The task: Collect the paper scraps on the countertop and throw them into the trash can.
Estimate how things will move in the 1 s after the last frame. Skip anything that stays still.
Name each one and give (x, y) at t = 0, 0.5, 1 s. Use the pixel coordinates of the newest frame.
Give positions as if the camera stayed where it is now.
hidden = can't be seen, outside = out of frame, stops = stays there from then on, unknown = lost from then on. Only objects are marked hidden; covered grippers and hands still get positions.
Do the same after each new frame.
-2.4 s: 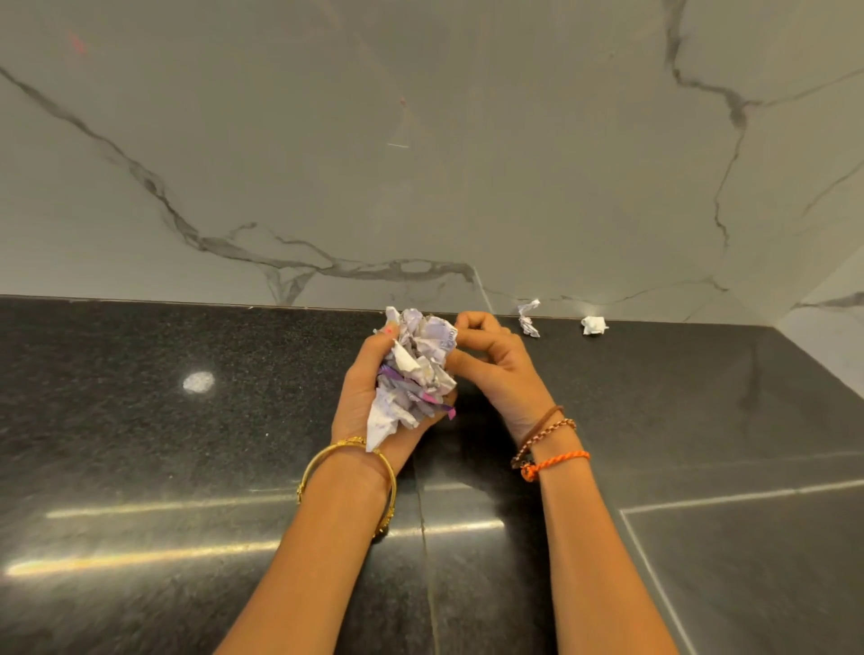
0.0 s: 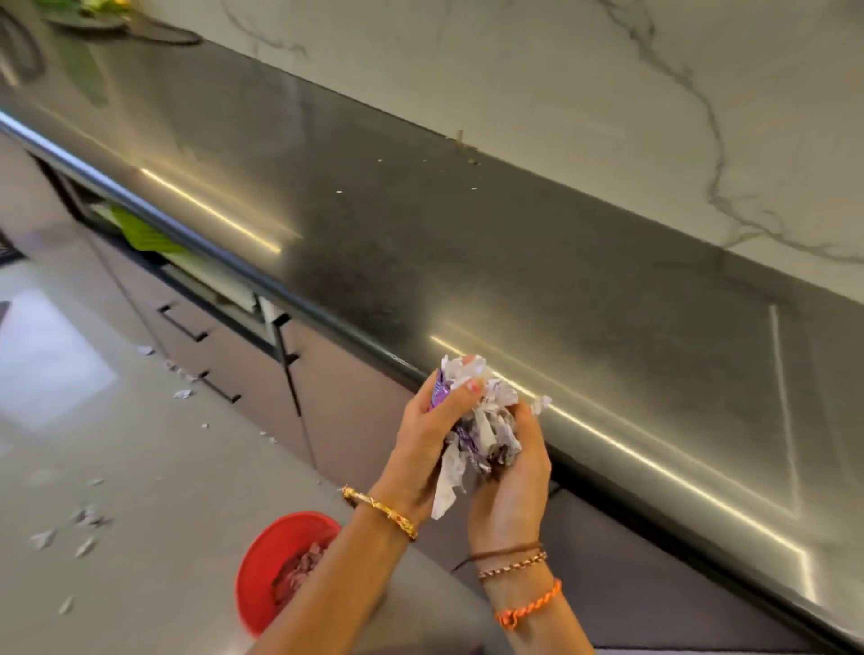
bunch of crumpled white and purple paper scraps: (475, 421) (333, 537) (281, 580)

